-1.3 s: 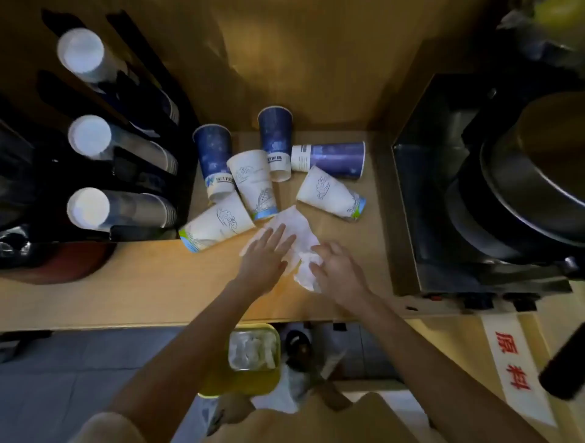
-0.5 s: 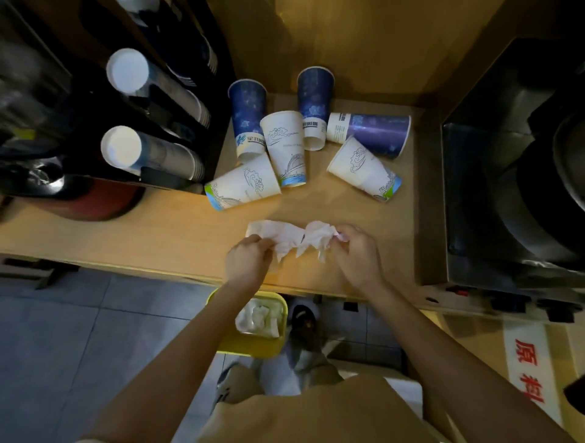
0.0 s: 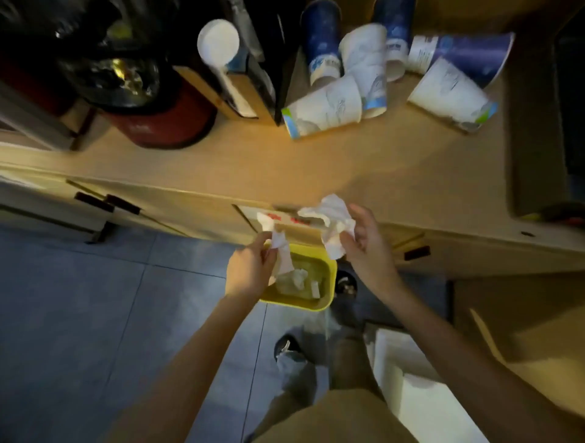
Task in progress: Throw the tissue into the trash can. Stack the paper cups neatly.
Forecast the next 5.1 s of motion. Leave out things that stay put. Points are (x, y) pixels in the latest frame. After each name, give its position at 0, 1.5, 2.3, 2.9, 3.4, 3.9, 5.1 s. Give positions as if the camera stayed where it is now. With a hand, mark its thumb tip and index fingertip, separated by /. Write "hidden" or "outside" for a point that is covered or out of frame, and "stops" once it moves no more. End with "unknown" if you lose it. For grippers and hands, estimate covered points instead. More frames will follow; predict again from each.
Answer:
flat white tissue: (278, 248) (282, 282) hidden hidden hidden hidden hidden
crumpled white tissue: (333, 222) (297, 278) hidden hidden hidden hidden hidden
white printed paper cup: (324, 108) (324, 108) (324, 108) (331, 100) (336, 72) (324, 86) (328, 106)
white printed paper cup: (452, 95) (452, 95) (452, 95) (448, 90) (436, 57) outside (328, 86)
left hand: (274, 245)/(274, 236) (285, 268)/(282, 267) (359, 101)/(350, 71) (341, 119)/(328, 72) (351, 98)/(313, 58) (351, 101)/(312, 72) (348, 104)/(309, 75)
right hand: (341, 232)/(339, 205) (297, 265)/(301, 276) (420, 97)/(423, 88) (428, 105)/(460, 64) (421, 67)/(453, 36) outside (350, 77)/(377, 76)

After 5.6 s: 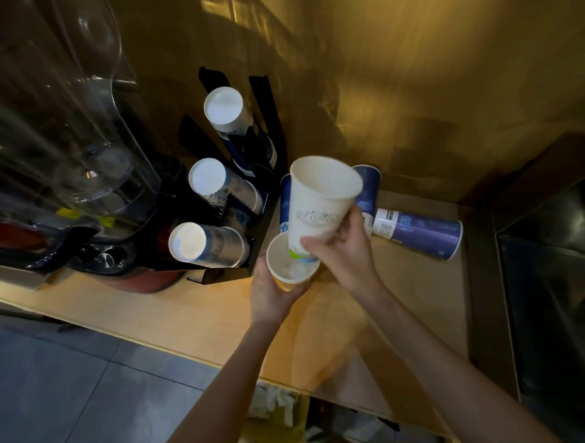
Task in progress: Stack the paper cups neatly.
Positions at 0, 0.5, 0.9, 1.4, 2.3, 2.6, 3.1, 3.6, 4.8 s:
white printed paper cup: (291, 277) (291, 272) (292, 270) (290, 247) stops
white printed paper cup: (292, 262) (293, 259) (293, 260) (290, 245) stops
white printed paper cup: (319, 206) (292, 253) (293, 255) (290, 243) stops
blue paper cup: (285, 202) (285, 202) (285, 202) (285, 202) (301, 202) (298, 205) (330, 176) (366, 207) (360, 224)
blue paper cup: (367, 194) (367, 194) (367, 194) (367, 194) (362, 199) (358, 200) (377, 174) (453, 134) (365, 209)
left hand: (311, 285)/(278, 253) (309, 283)/(275, 249) (309, 283)/(275, 249) (317, 267)/(254, 222) (316, 203)/(279, 181) (309, 207)/(275, 180) (340, 189)/(311, 161) (372, 232)/(348, 201) (369, 246)/(343, 213)
right hand: (299, 245)/(332, 200) (285, 281)/(303, 222) (291, 273)/(303, 224) (301, 244)/(310, 217) (351, 191)/(371, 184) (342, 193)/(374, 179) (365, 172)/(396, 147) (429, 155)/(481, 111) (386, 209)/(387, 197)

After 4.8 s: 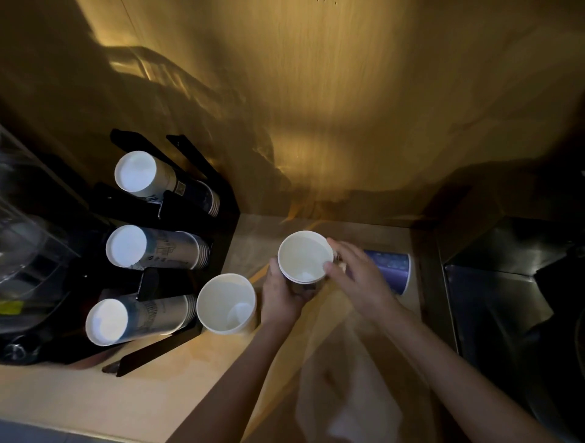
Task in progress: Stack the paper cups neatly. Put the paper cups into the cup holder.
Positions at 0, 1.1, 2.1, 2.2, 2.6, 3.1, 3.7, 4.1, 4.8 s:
blue paper cup: (304, 270) (304, 271) (304, 269) (307, 266) (306, 237) (124, 113) (80, 120) (116, 149) (131, 161)
blue paper cup: (305, 257) (304, 258) (305, 261) (308, 258) (312, 235) (144, 135) (100, 135) (129, 154) (142, 164)
blue paper cup: (386, 271) (375, 192) (305, 254) (309, 252) (319, 233) (152, 152) (111, 146) (136, 158) (147, 167)
left hand: (316, 292)/(287, 260) (313, 294)/(285, 261) (315, 292)/(286, 257) (317, 292)/(289, 256) (295, 257)/(283, 200) (90, 163)/(53, 76) (39, 86)/outside (118, 155)/(77, 101) (150, 169)/(120, 134)
right hand: (322, 259)/(326, 242) (389, 194)/(381, 193) (313, 269)/(326, 233) (330, 254)/(331, 233) (333, 211)/(307, 244) (124, 170)/(140, 173) (104, 189)/(133, 117) (112, 190)/(136, 134) (147, 184)/(129, 125)

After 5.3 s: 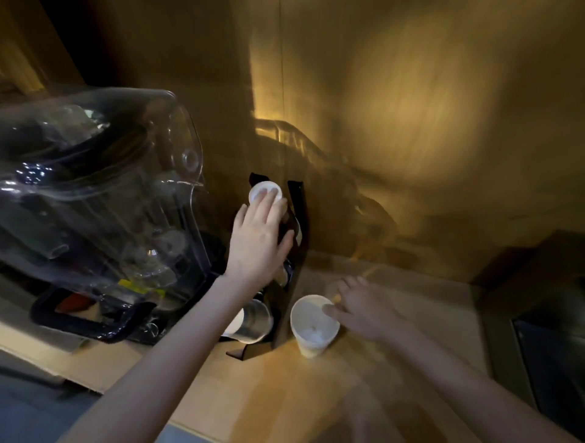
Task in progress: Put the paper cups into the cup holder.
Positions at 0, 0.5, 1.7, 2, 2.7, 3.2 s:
white printed paper cup: (314, 332) (325, 332) (252, 256) (194, 290) (220, 314) (231, 315)
white printed paper cup: (314, 327) (325, 330) (249, 267) (197, 296) (220, 314) (232, 315)
white printed paper cup: (314, 323) (325, 329) (247, 275) (199, 300) (220, 314) (232, 315)
left hand: (291, 230)/(283, 195) (337, 360)/(313, 294) (230, 332)/(214, 281) (184, 318)/(163, 259) (225, 332)/(211, 290) (234, 331)/(226, 294)
right hand: (323, 304)/(333, 283) (340, 335)/(328, 326) (233, 313)/(256, 263) (192, 346)/(225, 279) (228, 333)/(237, 293) (240, 312)/(236, 301)

